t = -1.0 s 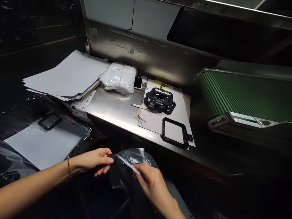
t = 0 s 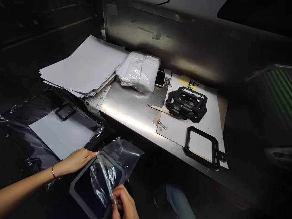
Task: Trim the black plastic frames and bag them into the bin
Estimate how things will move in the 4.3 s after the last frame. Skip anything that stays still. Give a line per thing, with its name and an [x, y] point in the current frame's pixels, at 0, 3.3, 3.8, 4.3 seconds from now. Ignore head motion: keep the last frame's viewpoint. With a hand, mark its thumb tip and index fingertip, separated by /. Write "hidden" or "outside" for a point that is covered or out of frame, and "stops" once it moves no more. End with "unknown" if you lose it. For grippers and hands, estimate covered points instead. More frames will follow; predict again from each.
black plastic frame: [189, 100] [235, 86] [181, 133] [143, 115]
right hand: [115, 209]/[112, 206] [223, 94]/[220, 93] [206, 120]/[194, 124] [170, 121]/[160, 120]

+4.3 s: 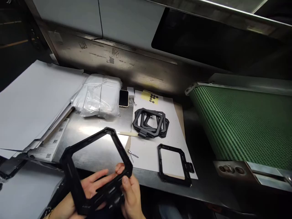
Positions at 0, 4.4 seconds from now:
black plastic frame: [97, 172] [101, 160]
left hand: [95, 188]/[107, 171] [90, 209]/[102, 184]
right hand: [126, 174]/[118, 171] [133, 154]/[127, 152]

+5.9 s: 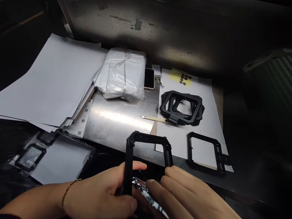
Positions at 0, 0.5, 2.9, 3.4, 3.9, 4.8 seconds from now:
black plastic frame: [149, 169] [150, 167] [154, 169] [153, 169] [155, 168] [154, 166]
metal nail clipper: hidden [156, 166] [151, 189] [150, 194] [149, 199] hidden
left hand: [134, 203]/[146, 167] [143, 199]/[153, 169] [139, 207]/[151, 166] [139, 205]/[148, 165] [141, 209]/[152, 167] [143, 206]/[160, 170]

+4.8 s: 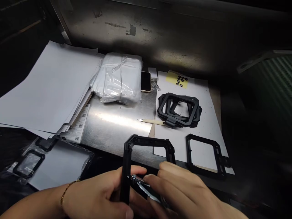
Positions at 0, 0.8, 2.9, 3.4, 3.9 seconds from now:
black plastic frame: [148, 173] [149, 172] [135, 181] [136, 184] [137, 187]
left hand: [135, 217]/[154, 177] [136, 211]/[148, 169] outside outside/[143, 191] outside/[150, 197]

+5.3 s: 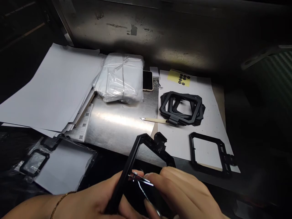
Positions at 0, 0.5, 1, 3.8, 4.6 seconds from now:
metal nail clipper: [142, 184] [141, 184] [145, 184] [139, 188] [142, 190]
left hand: outside/[150, 182] outside/[145, 173] outside/[150, 179] outside/[142, 175] outside/[151, 183]
right hand: [145, 196]/[141, 177] [149, 187]/[149, 194] [149, 198]/[146, 182] [141, 192]/[142, 189] [153, 193]/[147, 191]

